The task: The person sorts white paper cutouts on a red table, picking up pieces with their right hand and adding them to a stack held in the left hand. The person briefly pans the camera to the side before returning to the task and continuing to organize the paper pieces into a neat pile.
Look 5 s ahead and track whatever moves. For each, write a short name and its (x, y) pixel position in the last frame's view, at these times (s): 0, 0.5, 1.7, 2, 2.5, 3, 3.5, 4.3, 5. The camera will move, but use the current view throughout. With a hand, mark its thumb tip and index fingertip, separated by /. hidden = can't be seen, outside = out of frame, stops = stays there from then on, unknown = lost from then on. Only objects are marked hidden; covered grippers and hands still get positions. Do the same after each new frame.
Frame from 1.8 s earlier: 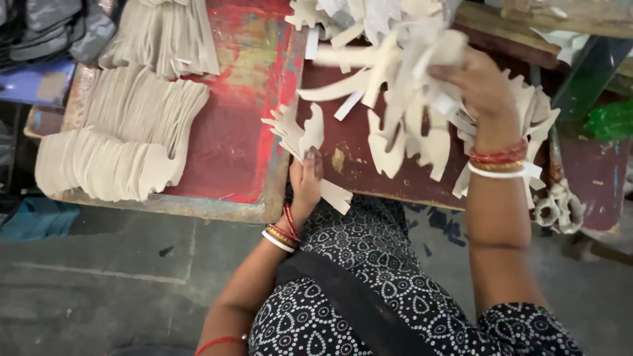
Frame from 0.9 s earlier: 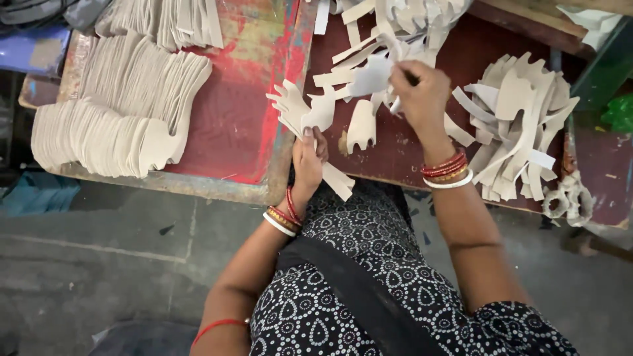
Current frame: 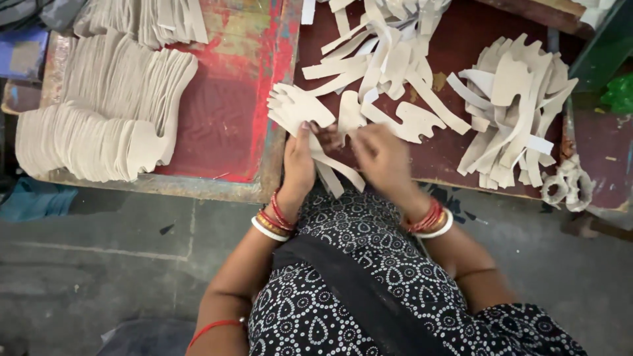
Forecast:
small stack of white paper cutouts: (301, 117) (303, 114) (302, 110) (305, 109) (300, 110) (305, 108) (305, 111) (313, 114) (308, 109)
white paper cutout: (416, 121) (436, 115) (536, 74) (536, 74) (536, 74) (536, 74) (536, 74) (536, 74) hidden
white paper cutout: (350, 114) (350, 114) (350, 114) (350, 114) (343, 122) (379, 90) (374, 72) (321, 112) hidden
white paper cutout: hidden hidden hidden hidden hidden hidden (371, 96) (368, 95) (511, 42)
left hand: (303, 124)/(316, 129) (305, 124)/(316, 131) (307, 124)/(317, 132) (309, 122)/(320, 131) (304, 123)/(316, 131) (310, 123)/(322, 131) (310, 126)/(321, 133) (317, 123)/(331, 133) (318, 124)/(323, 134)
right hand: (354, 142)/(354, 134) (435, 107)/(427, 100) (536, 125)/(549, 91) (503, 108)/(510, 91) (366, 111)/(359, 98) (399, 95)/(410, 91) (385, 96)/(386, 92) (366, 116)/(375, 94) (527, 41)/(530, 18)

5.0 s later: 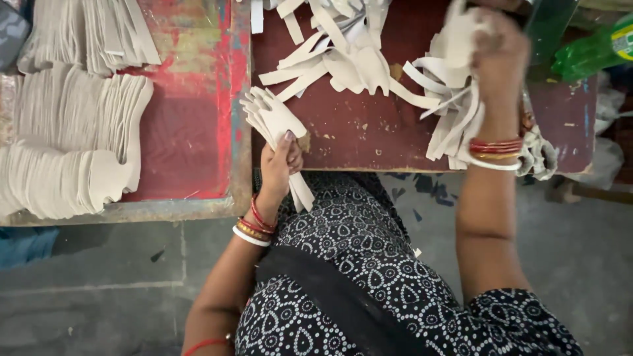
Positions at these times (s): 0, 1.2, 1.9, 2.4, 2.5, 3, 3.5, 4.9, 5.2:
white paper cutout: (460, 40) (478, 63) hidden hidden hidden hidden hidden hidden hidden
white paper cutout: hidden hidden (384, 63) (491, 50) (491, 50) (491, 50) hidden hidden hidden
white paper cutout: hidden hidden (353, 103) (353, 103) (349, 99) (339, 99) (480, 53) (453, 57) (453, 57)
white paper cutout: hidden hidden hidden hidden hidden hidden (349, 110) (326, 120) (287, 117)
left hand: (287, 135)/(293, 143) (287, 137)/(295, 145) (281, 139)/(292, 146) (279, 138)/(290, 149) (280, 138)/(290, 148) (276, 138)/(287, 150) (278, 139)/(288, 147) (273, 138)/(286, 146) (290, 141)/(299, 133)
right hand: (475, 38)/(475, 16) (338, 60)/(341, 50) (373, 59)/(370, 53) (380, 102)/(379, 96) (364, 106)/(368, 100) (356, 105)/(365, 97) (469, 73)/(479, 55) (340, 114)/(333, 108) (305, 157)/(301, 152)

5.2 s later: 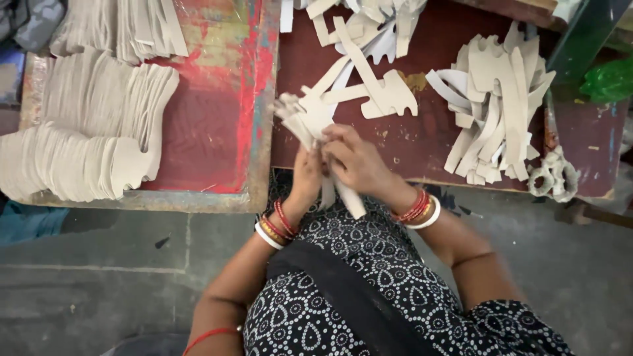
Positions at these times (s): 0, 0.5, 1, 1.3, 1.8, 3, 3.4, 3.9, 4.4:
small stack of white paper cutouts: (305, 124) (304, 126) (304, 123) (303, 121) (290, 123) (298, 118) stops
white paper cutout: (392, 93) (384, 92) (522, 64) (521, 70) (521, 70) hidden hidden hidden hidden
white paper cutout: (376, 107) (376, 107) (376, 107) (376, 107) (402, 105) (506, 79) (506, 79) hidden hidden
white paper cutout: hidden hidden (365, 36) (365, 36) (365, 36) (356, 100) (375, 109) (524, 59) (524, 75)
small white paper scrap: hidden hidden hidden hidden hidden hidden hidden (424, 133) (450, 205)
left hand: (316, 143)/(325, 135) (319, 141)/(320, 144) (308, 137)/(318, 145) (307, 133)/(317, 142) (290, 136)/(304, 140) (310, 135)/(317, 142) stops
right hand: (331, 160)/(327, 154) (370, 85)/(384, 64) (550, 96)/(535, 83) (470, 90)/(454, 80) (402, 103)/(401, 105) (374, 117)/(382, 104) (399, 108)/(404, 105) (535, 77)/(545, 70) (462, 143)/(448, 150)

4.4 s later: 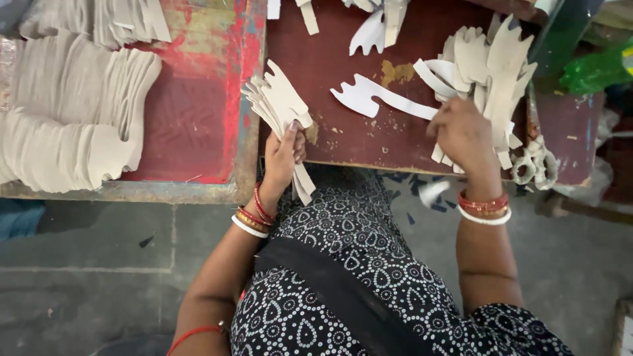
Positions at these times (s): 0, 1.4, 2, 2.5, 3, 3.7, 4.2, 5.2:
white paper cutout: (368, 35) (330, 97) (327, 115) (332, 103) (336, 110) (486, 34) (491, 61) hidden
right hand: (442, 130)/(429, 138) (339, 109)/(335, 95) (370, 93)/(362, 87) (365, 119)/(347, 104) (358, 115)/(354, 110) (503, 57)/(519, 35) (368, 49)/(365, 43) (362, 113)/(363, 113)

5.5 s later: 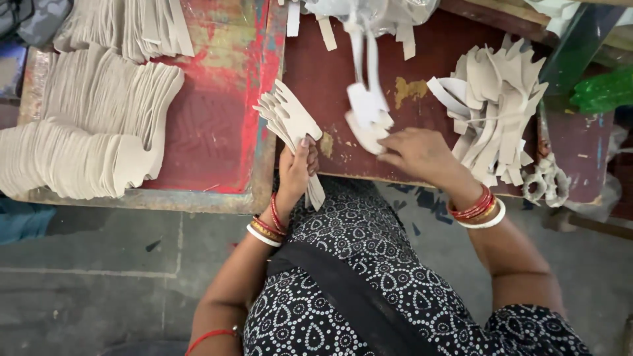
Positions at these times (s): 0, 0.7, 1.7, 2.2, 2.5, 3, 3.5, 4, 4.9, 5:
small stack of white paper cutouts: (290, 120) (290, 121) (291, 124) (292, 125) (294, 126) (299, 122) (292, 123) (291, 123) (318, 129) (318, 127)
bunch of long white paper cutouts: (368, 107) (342, 110) (390, 82) hidden hidden hidden hidden hidden hidden hidden
white paper cutout: hidden hidden hidden (344, 121) (344, 121) (344, 121) (351, 86) (357, 89) (325, 120) (324, 119)
left hand: (303, 140)/(312, 147) (303, 140)/(312, 148) (306, 145)/(313, 149) (309, 147)/(315, 150) (311, 148)/(315, 152) (315, 148)/(319, 151) (309, 146)/(316, 151) (306, 144)/(314, 150) (317, 141)/(332, 142) (325, 144)/(335, 141)
right hand: (382, 157)/(383, 145) (367, 93)/(352, 91) (395, 61)/(393, 28) unknown

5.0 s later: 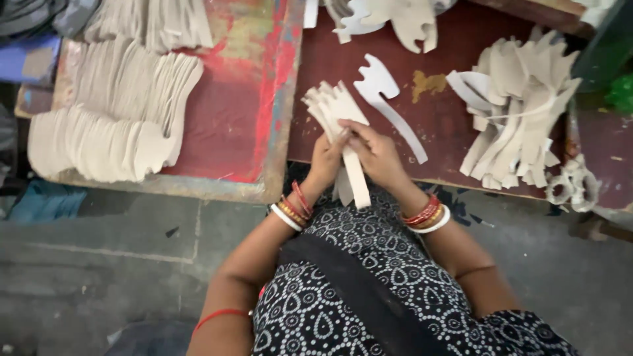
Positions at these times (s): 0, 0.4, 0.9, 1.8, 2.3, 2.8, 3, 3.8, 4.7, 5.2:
small stack of white paper cutouts: (334, 117) (321, 113) (324, 112) (326, 111) (321, 109) (317, 111) (314, 110) (320, 108) (330, 107) (324, 106)
white paper cutout: (377, 81) (377, 83) (624, 38) hidden hidden hidden hidden hidden hidden hidden
white paper cutout: hidden hidden hidden hidden (373, 128) (393, 89) (396, 38) (332, 96) (342, 100) (335, 96)
white paper cutout: hidden hidden hidden hidden (353, 111) (353, 111) (353, 111) (385, 67) (529, 61) (529, 61)
few loose white paper cutouts: hidden hidden hidden hidden (365, 20) (365, 20) (365, 20) (365, 20) (364, 24) (377, 99)
left hand: (341, 135)/(351, 132) (336, 125)/(342, 127) (331, 124)/(340, 129) (335, 128)/(344, 133) (331, 127)/(340, 131) (325, 125)/(337, 130) (327, 126)/(337, 129) (329, 126)/(337, 130) (336, 131)/(346, 134) (330, 128)/(341, 131)
right hand: (350, 139)/(342, 123) (383, 108)/(394, 96) (577, 70)/(598, 42) (386, 25)/outside (383, 112)/(390, 98) (400, 89)/(392, 85) (392, 87)/(393, 80) (411, 85)/(408, 76) (389, 10)/(369, 0) (371, 95)/(370, 82)

